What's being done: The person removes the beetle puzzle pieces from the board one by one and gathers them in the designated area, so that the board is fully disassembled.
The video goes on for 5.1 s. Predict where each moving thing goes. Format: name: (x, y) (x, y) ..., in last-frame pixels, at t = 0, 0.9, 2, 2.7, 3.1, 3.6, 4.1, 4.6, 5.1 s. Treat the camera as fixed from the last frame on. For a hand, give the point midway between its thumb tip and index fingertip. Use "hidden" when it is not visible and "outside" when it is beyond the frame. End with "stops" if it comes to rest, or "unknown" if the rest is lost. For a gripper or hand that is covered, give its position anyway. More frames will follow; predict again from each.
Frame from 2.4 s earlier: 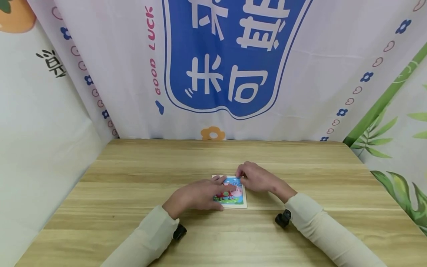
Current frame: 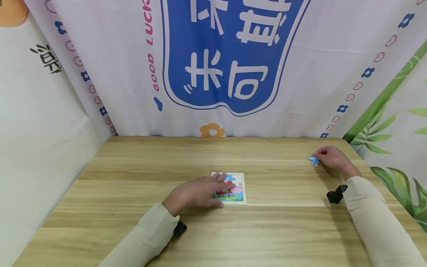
wide blue edge puzzle piece: (230, 178) (230, 178) (230, 178) (230, 178) (230, 178) (227, 176) (227, 177) (234, 174) (262, 168)
right hand: (309, 156) (293, 154) (230, 178) (228, 178) (227, 177) (226, 174) (224, 174) (231, 170) (259, 163)

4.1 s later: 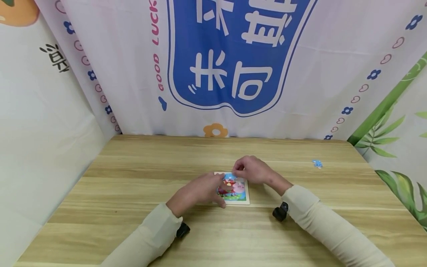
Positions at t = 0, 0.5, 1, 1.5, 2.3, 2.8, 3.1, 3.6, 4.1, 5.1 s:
wide blue edge puzzle piece: (230, 177) (237, 174) (265, 169) (288, 161) (292, 162) stops
right hand: (227, 174) (234, 170) (262, 164) (285, 157) (290, 159) (290, 159) (290, 159) (266, 161) (232, 175) (221, 181)

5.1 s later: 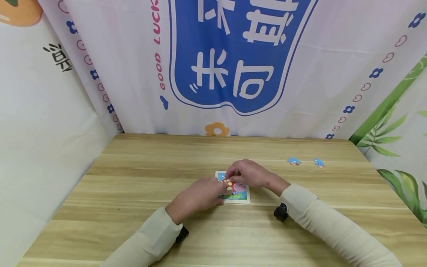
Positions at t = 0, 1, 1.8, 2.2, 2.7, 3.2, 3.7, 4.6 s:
blue corner puzzle piece with red tip: (222, 177) (222, 177) (250, 166) (267, 162) stops
right hand: (222, 179) (221, 180) (248, 168) (265, 163) (267, 164) (267, 165) (267, 164) (240, 185)

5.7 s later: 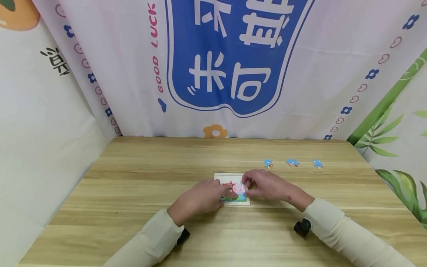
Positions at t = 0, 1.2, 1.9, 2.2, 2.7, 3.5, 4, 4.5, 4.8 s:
pink beetle face puzzle piece: (239, 189) (239, 187) (240, 186) (254, 183) (292, 177) (323, 175) stops
right hand: (238, 190) (238, 182) (240, 180) (253, 178) (291, 173) (320, 170) stops

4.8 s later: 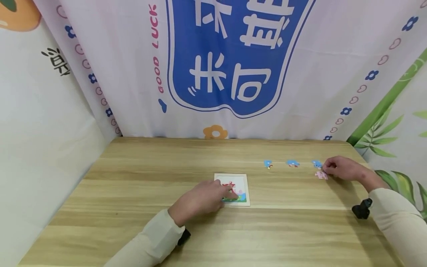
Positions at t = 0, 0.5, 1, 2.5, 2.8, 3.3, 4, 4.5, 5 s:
red spotted beetle body puzzle piece: (230, 188) (230, 188) (230, 188) (231, 188) (231, 188) (231, 186) (257, 178) (286, 176) (295, 173)
right hand: (318, 170) (291, 168) (247, 180) (230, 187) (229, 184) (229, 181) (255, 174) (283, 171) (292, 170)

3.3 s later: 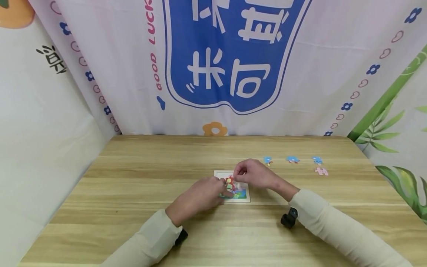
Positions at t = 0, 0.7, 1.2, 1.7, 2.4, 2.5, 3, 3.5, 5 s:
red spotted beetle body puzzle piece: (230, 184) (256, 175) (286, 173) (295, 170) stops
right hand: (229, 178) (254, 171) (283, 168) (292, 167) (293, 168) (293, 168) (294, 169) (289, 166) (223, 185)

